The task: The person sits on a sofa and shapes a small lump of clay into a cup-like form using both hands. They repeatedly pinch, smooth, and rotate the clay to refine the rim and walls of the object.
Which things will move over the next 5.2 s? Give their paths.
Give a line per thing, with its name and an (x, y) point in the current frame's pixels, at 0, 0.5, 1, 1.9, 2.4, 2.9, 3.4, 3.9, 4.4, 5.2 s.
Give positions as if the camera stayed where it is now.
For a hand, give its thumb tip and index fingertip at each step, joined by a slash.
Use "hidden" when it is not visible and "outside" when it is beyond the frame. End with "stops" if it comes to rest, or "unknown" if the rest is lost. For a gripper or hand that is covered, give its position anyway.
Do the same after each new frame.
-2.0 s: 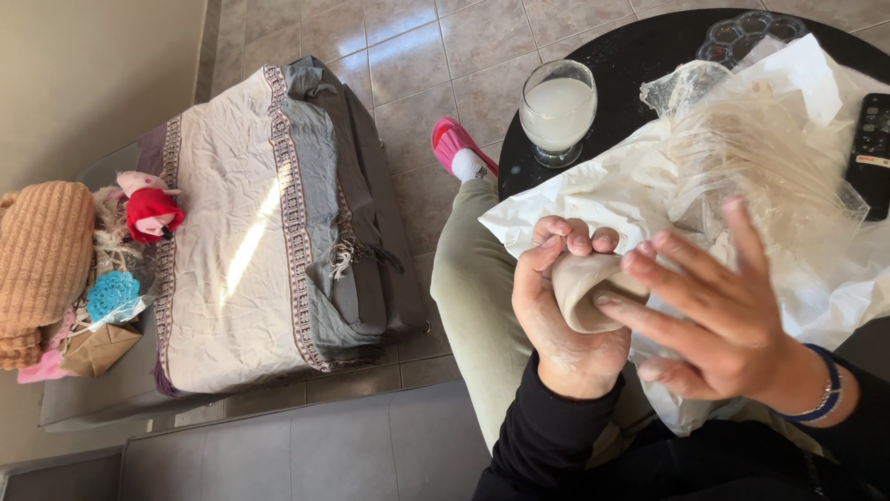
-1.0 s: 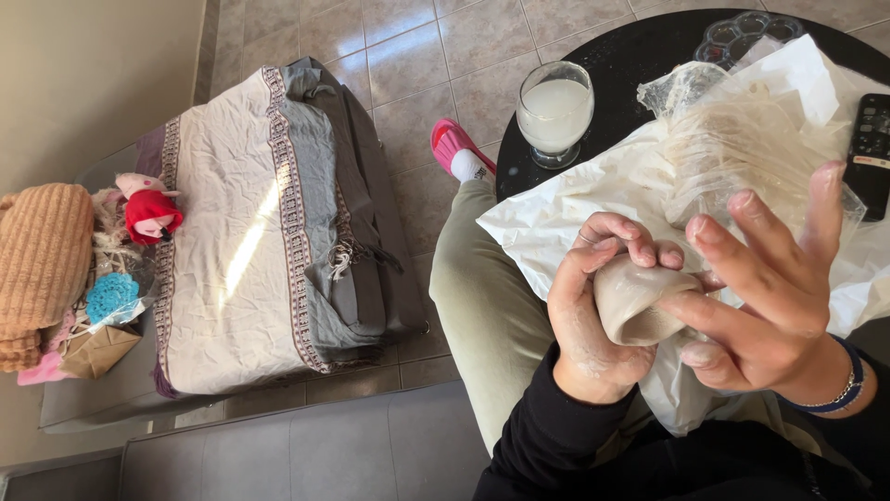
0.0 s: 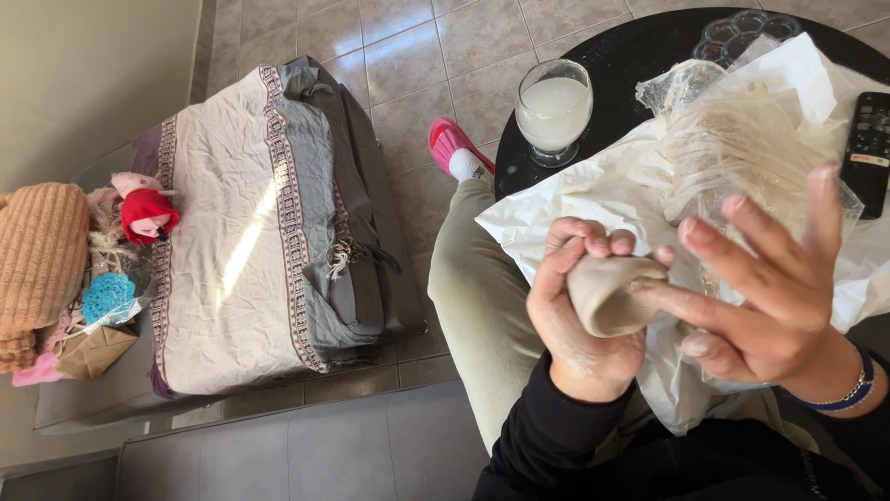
small beige clay cup: (613, 294) (630, 288) (604, 288) (650, 294) (647, 297) (622, 297) (651, 302) (664, 304) (649, 301) (647, 306)
left hand: (575, 241)/(577, 238) (592, 242)/(599, 233) (562, 241)/(565, 234) (614, 249)/(623, 242) (614, 249)/(624, 240) (582, 248)/(589, 243) (618, 247)/(627, 255) (631, 251)/(644, 257) (622, 253)/(632, 241) (607, 253)/(615, 255)
right hand: (698, 351)/(650, 286) (684, 356)/(654, 304) (670, 334)/(624, 289) (715, 328)/(680, 282) (696, 375)/(675, 309) (696, 354)/(647, 303) (728, 340)/(693, 292) (723, 340)/(695, 290) (683, 379)/(672, 318) (717, 355)/(692, 303)

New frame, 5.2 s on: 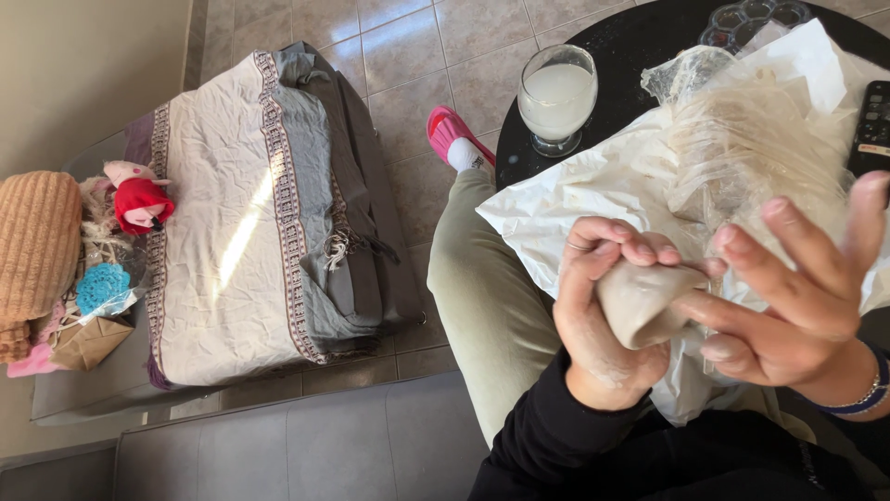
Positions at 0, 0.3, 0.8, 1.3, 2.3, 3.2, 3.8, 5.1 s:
small beige clay cup: (647, 301) (668, 301) (667, 299) (620, 295) (617, 271) (644, 258) (595, 241) (629, 233)
left hand: (606, 247)/(615, 249) (634, 248)/(644, 254) (633, 251)/(645, 253) (574, 248)/(585, 242) (536, 226)/(565, 205) (563, 224)/(575, 175) (528, 205)/(595, 159) (572, 197)/(600, 145)
right hand: (718, 351)/(692, 296) (743, 335)/(704, 279) (714, 366)/(704, 313) (689, 369)/(634, 311) (649, 315)/(660, 222) (672, 249)/(619, 220) (623, 266)/(561, 192) (644, 252)/(618, 163)

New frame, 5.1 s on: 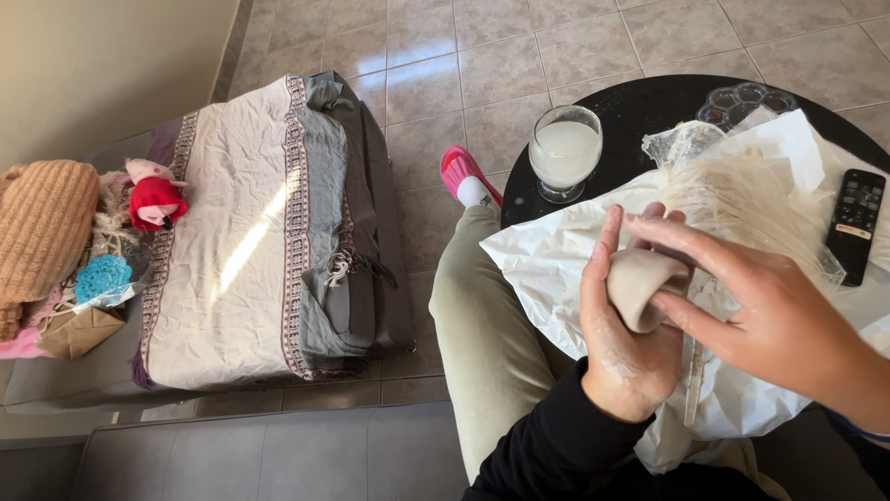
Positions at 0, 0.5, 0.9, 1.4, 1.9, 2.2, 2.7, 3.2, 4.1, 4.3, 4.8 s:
small beige clay cup: (645, 287) (652, 292) (664, 279) (667, 283) (661, 287) (659, 288) (627, 282) (629, 286) (641, 297) (642, 297) (650, 309)
left hand: (595, 247)/(623, 201) (599, 246)/(609, 199) (619, 245)/(651, 222) (629, 251)/(638, 209) (630, 256)/(634, 208) (625, 253)/(633, 209) (552, 253)/(596, 206) (572, 261)/(588, 242) (598, 261)/(585, 213) (596, 258)/(585, 209) (614, 268)/(601, 217)
right hand: (659, 306)/(642, 221) (670, 288)/(637, 244) (696, 285)/(651, 231) (666, 298)/(652, 226) (688, 284)/(649, 236) (687, 288)/(647, 233) (677, 318)/(659, 279) (647, 330)/(644, 288) (666, 343)/(636, 311) (670, 326)/(639, 299) (669, 302)/(650, 281)

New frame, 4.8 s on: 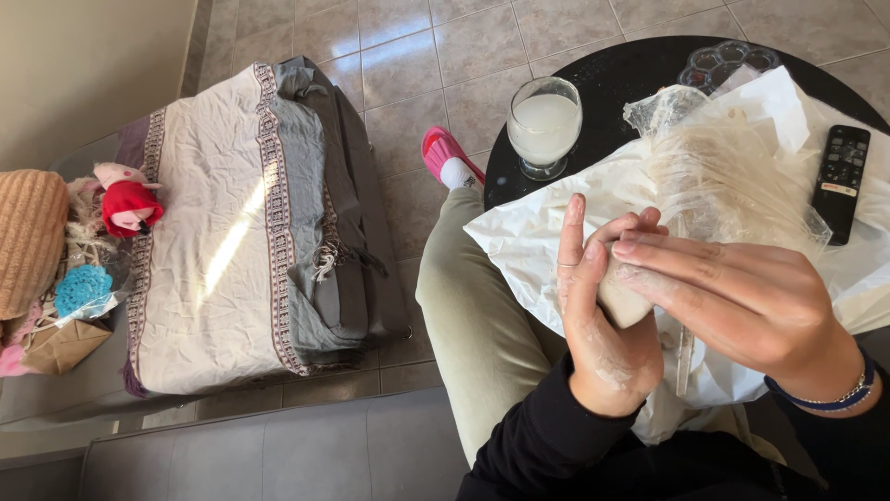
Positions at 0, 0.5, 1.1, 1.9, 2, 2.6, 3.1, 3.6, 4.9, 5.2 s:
small beige clay cup: (630, 287) (637, 288) (668, 266) (643, 261) (646, 261) (648, 254) (626, 259) (627, 260) (632, 244) (645, 245)
left hand: (593, 247)/(579, 195) (598, 256)/(556, 202) (611, 227)/(608, 179) (645, 245)/(614, 199) (643, 245)/(616, 202) (616, 220)/(627, 182) (593, 209)/(607, 204) (603, 215)/(594, 183) (602, 210)/(610, 195) (609, 221)/(615, 201)
right hand: (647, 279)/(627, 259) (668, 269)/(647, 234) (693, 238)/(677, 216) (669, 242)/(665, 220) (671, 245)/(666, 221) (680, 233)/(658, 214) (645, 258)/(621, 238) (646, 252)/(625, 229) (650, 235)/(639, 206) (673, 222)/(656, 190)

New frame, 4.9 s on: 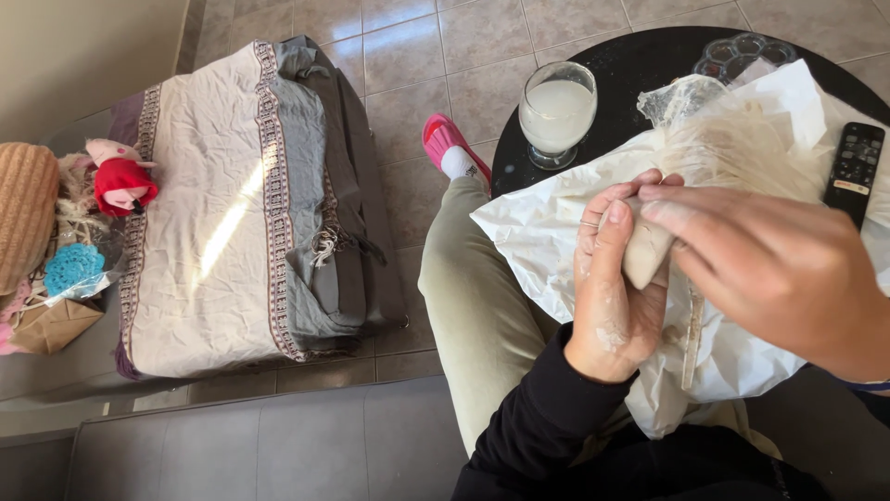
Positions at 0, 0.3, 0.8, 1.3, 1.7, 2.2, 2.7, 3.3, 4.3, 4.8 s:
small beige clay cup: (651, 242) (663, 243) (655, 221) (645, 250) (651, 245) (625, 242) (591, 258) (591, 257) (583, 257) (602, 249)
left hand: (621, 206)/(628, 190) (628, 217)/(635, 197) (602, 206)/(623, 171) (606, 206)/(620, 195) (611, 221)/(625, 201) (570, 199)/(630, 180) (548, 219)/(572, 211) (508, 216)/(564, 166) (518, 244)/(492, 215) (548, 203)/(577, 190)
right hand: (671, 234)/(662, 203) (693, 220)/(677, 187) (700, 194)/(678, 180) (650, 232)/(637, 214) (679, 221)/(665, 192) (643, 242)/(607, 222) (607, 258)/(591, 225) (633, 255)/(614, 241) (610, 245)/(596, 211) (619, 246)/(594, 229)

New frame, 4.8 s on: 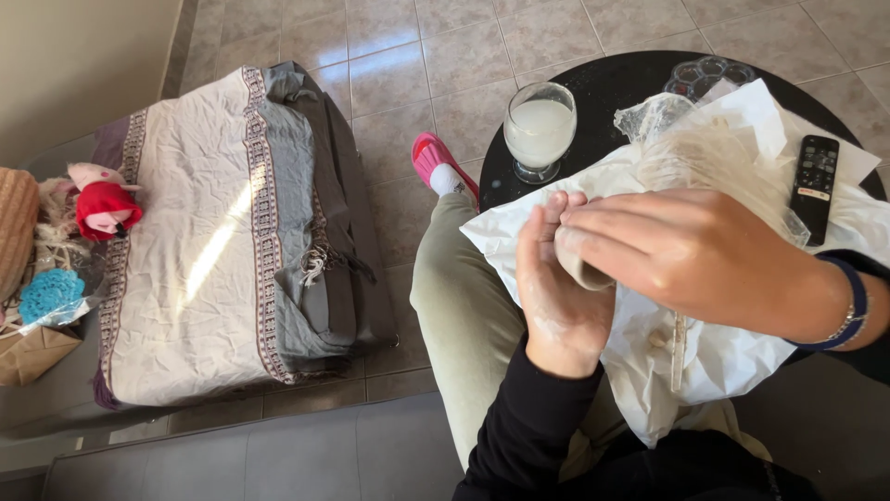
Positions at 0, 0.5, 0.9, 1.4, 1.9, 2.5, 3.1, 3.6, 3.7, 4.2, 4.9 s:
small beige clay cup: (587, 256) (573, 252) (562, 247) (571, 257) (576, 267) (597, 249) (647, 243) (617, 287) (617, 288) (620, 290) (599, 294)
left hand: (534, 214)/(561, 201) (522, 216)/(541, 211) (502, 220)/(522, 211) (505, 232)/(538, 231) (498, 241)/(538, 241) (524, 241)/(540, 208) (584, 232)/(582, 179) (562, 243)/(598, 236) (568, 243)/(604, 251) (571, 242)/(603, 245) (564, 238)/(582, 254)
right hand: (603, 252)/(578, 237) (601, 241)/(609, 209) (586, 305)/(591, 207) (615, 360)/(561, 314) (645, 371)/(579, 310) (666, 358)/(609, 271) (637, 322)/(670, 176) (614, 361)/(592, 257) (616, 366)/(581, 290) (655, 341)/(604, 255) (672, 366)/(635, 327)

